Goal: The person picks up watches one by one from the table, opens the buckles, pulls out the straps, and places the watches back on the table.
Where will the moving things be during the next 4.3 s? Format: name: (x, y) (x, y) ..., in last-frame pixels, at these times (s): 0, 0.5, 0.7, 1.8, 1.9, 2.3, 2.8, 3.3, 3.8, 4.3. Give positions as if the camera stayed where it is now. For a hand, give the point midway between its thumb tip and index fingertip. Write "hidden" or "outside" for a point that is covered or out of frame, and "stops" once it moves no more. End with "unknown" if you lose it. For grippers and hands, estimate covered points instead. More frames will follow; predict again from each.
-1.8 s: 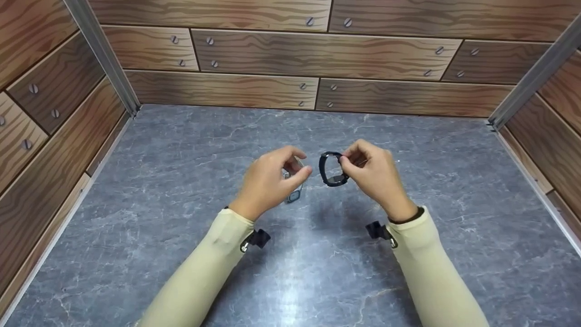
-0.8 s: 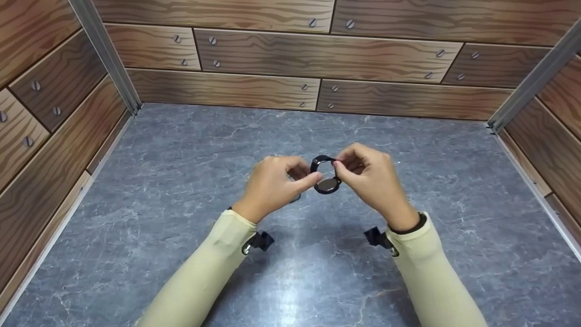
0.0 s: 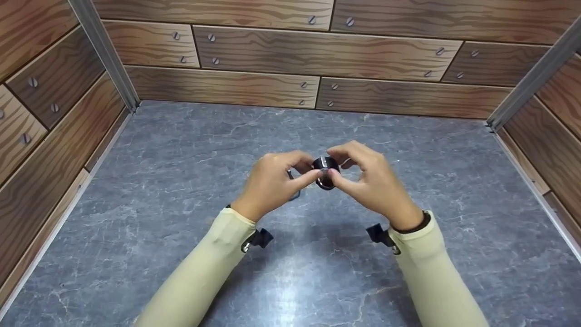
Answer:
right hand: (335, 168) (333, 175) (332, 175) (338, 175) (339, 173) (336, 177) stops

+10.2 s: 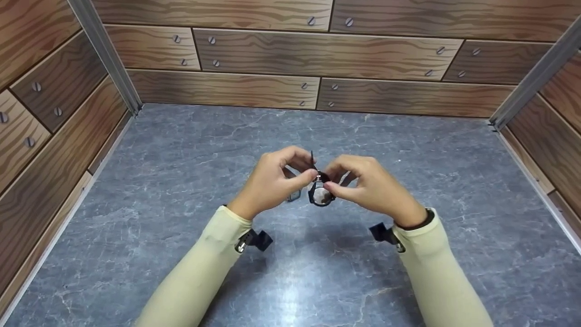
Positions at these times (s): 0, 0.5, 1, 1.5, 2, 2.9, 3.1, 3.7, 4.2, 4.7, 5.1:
black wristwatch with round face: (320, 186) (319, 185) (319, 189) (325, 190) (332, 195) (333, 195) (332, 194) (327, 190) (327, 189) (328, 188) (321, 181)
left hand: (323, 172) (325, 169) (324, 169) (325, 170) (328, 175) (326, 177) (332, 175) (336, 170) (336, 174) (332, 174) (328, 166)
right hand: (331, 187) (332, 187) (332, 185) (334, 182) (343, 183) (348, 183) (346, 181) (335, 182) (335, 181) (340, 179) (340, 177)

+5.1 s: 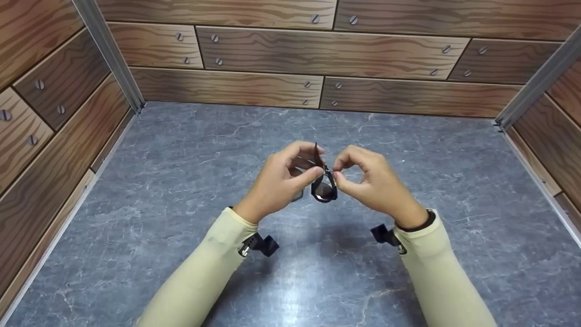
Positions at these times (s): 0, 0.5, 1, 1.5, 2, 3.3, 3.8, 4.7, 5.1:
left hand: (331, 166) (330, 165) (330, 164) (332, 165) (340, 170) (336, 180) stops

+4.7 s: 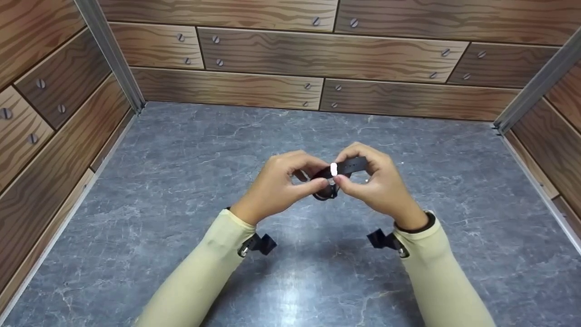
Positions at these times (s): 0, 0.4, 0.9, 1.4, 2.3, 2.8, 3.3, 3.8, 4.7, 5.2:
black wristwatch with round face: (330, 180) (332, 180) (326, 181) (328, 178) (327, 181) (328, 181) (326, 181) (326, 175) stops
left hand: (337, 180) (339, 180) (335, 181) (332, 178) (333, 179) (335, 179) (330, 178) (325, 165) (319, 160) (328, 163)
right hand: (342, 176) (342, 176) (338, 178) (342, 176) (341, 177) (343, 174) (351, 167) (357, 154) (352, 158) (343, 163)

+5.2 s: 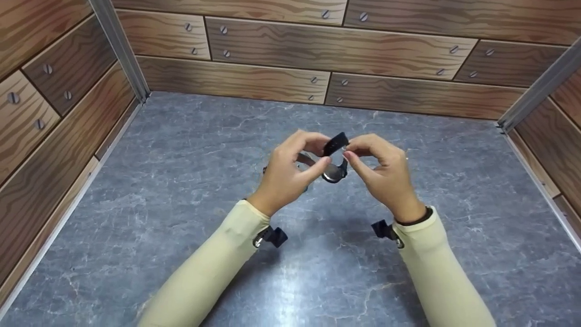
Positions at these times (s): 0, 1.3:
black wristwatch with round face: (334, 163) (328, 178)
right hand: (352, 156) (340, 171)

